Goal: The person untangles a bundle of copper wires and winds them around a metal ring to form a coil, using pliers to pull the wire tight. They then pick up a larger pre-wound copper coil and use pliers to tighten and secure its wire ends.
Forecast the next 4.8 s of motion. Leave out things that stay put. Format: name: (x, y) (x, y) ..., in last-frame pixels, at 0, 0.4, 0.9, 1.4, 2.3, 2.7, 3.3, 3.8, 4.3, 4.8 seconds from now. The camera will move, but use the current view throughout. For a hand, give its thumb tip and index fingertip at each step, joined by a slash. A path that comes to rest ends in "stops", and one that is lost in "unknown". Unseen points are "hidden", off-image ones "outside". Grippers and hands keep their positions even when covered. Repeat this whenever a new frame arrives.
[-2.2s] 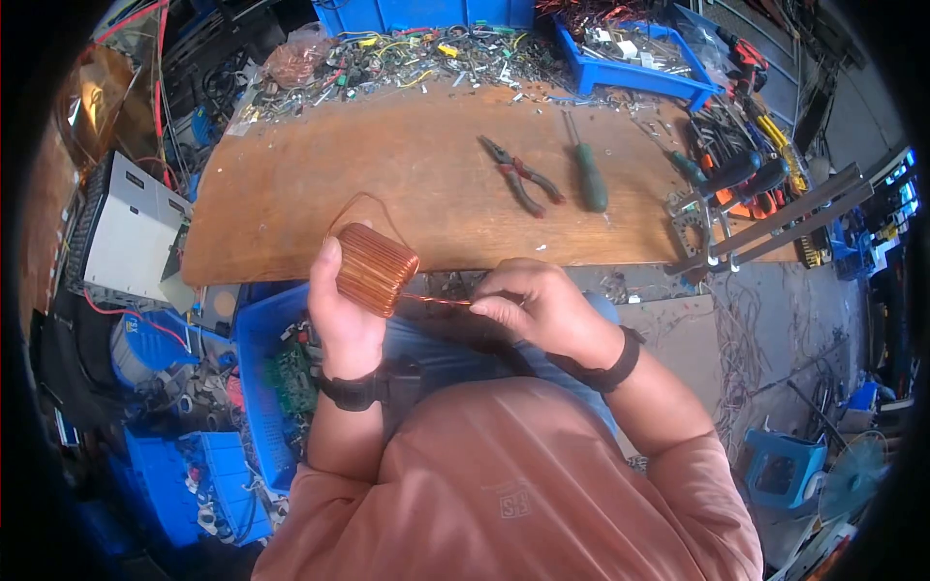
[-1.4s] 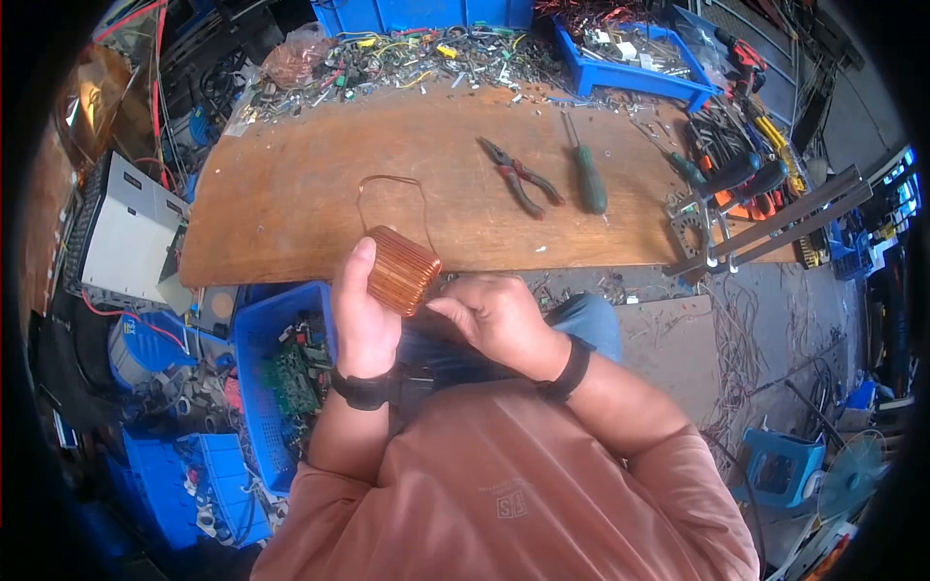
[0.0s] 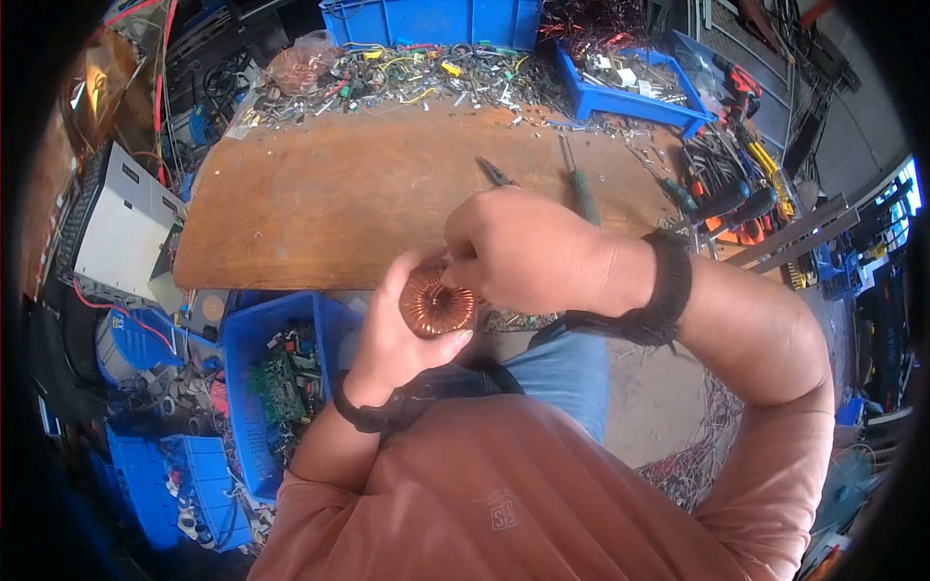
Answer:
copper wire toroidal coil: (439, 301) (410, 313) (428, 318) (388, 315) (362, 325) (367, 304) (288, 224) (264, 250) (248, 254) (251, 262)
left hand: (471, 336)/(438, 253) (433, 330)/(417, 270) (455, 343)/(435, 288) (382, 314)/(388, 269) (307, 311)/(363, 257) (325, 268)/(372, 245) (239, 210)/(261, 195) (220, 237)/(238, 218) (203, 247)/(222, 223) (204, 249)/(225, 226)
right hand: (464, 276)/(479, 263) (481, 193)/(500, 221) (432, 268)/(464, 268) (607, 77)/(597, 139) (439, 309)/(455, 295) (431, 330)/(457, 299) (338, 227)/(386, 215) (310, 251)/(344, 238) (327, 292)/(329, 277) (369, 288)/(385, 287)

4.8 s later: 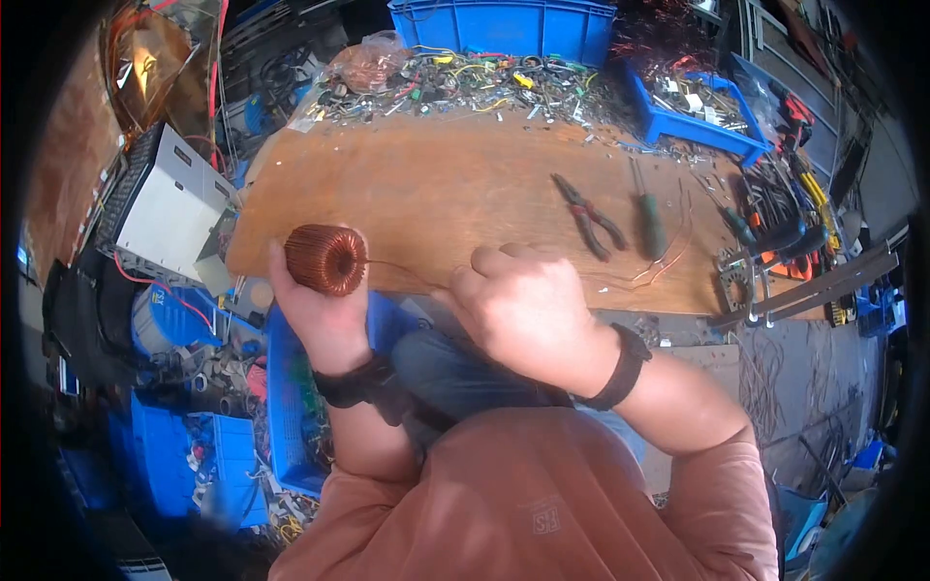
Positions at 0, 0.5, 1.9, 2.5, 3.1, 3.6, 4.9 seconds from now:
copper wire toroidal coil: (325, 260) (373, 263) (402, 261) (378, 246) (375, 284) (367, 265) (426, 269)
red-handled needle-nose pliers: (586, 215) (586, 215) (586, 215) (586, 215) (586, 215) (586, 215) (603, 234)
left hand: (275, 242)/(300, 220) (322, 238)/(346, 229) (353, 235)/(382, 230) (317, 270)/(363, 195) (370, 339)/(412, 224) (337, 283)/(375, 231) (465, 281)/(402, 232)
right hand: (460, 300)/(478, 301) (481, 297)/(501, 296) (495, 305)/(504, 299) (499, 281)/(496, 274) (484, 289)/(489, 287) (456, 283)/(467, 275) (613, 250)/(588, 242)

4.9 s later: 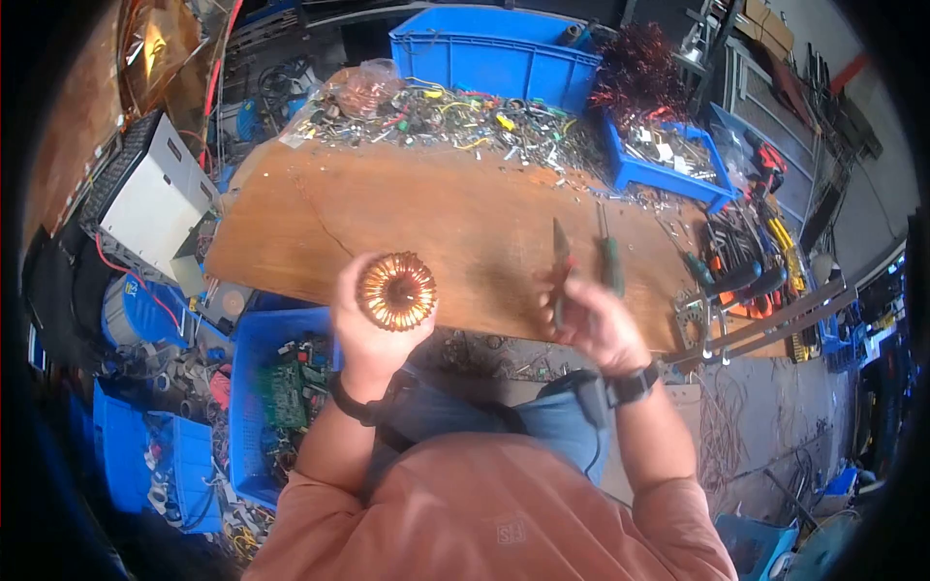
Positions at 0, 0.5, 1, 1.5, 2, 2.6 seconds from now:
copper wire toroidal coil: (397, 290) (436, 324) (450, 339) (458, 340) (462, 344) (460, 357)
red-handled needle-nose pliers: (561, 272) (521, 356) (523, 360) (519, 363) (520, 364) (523, 380)
left hand: (431, 305)/(379, 254) (457, 340)/(424, 288) (463, 351)/(441, 299) (462, 354)/(449, 304) (464, 359)/(454, 306) (465, 376)/(462, 315)
right hand: (569, 286)/(547, 279) (543, 390)/(525, 382) (555, 388)/(533, 372) (545, 394)/(528, 378) (541, 388)/(533, 376) (526, 405)/(531, 394)

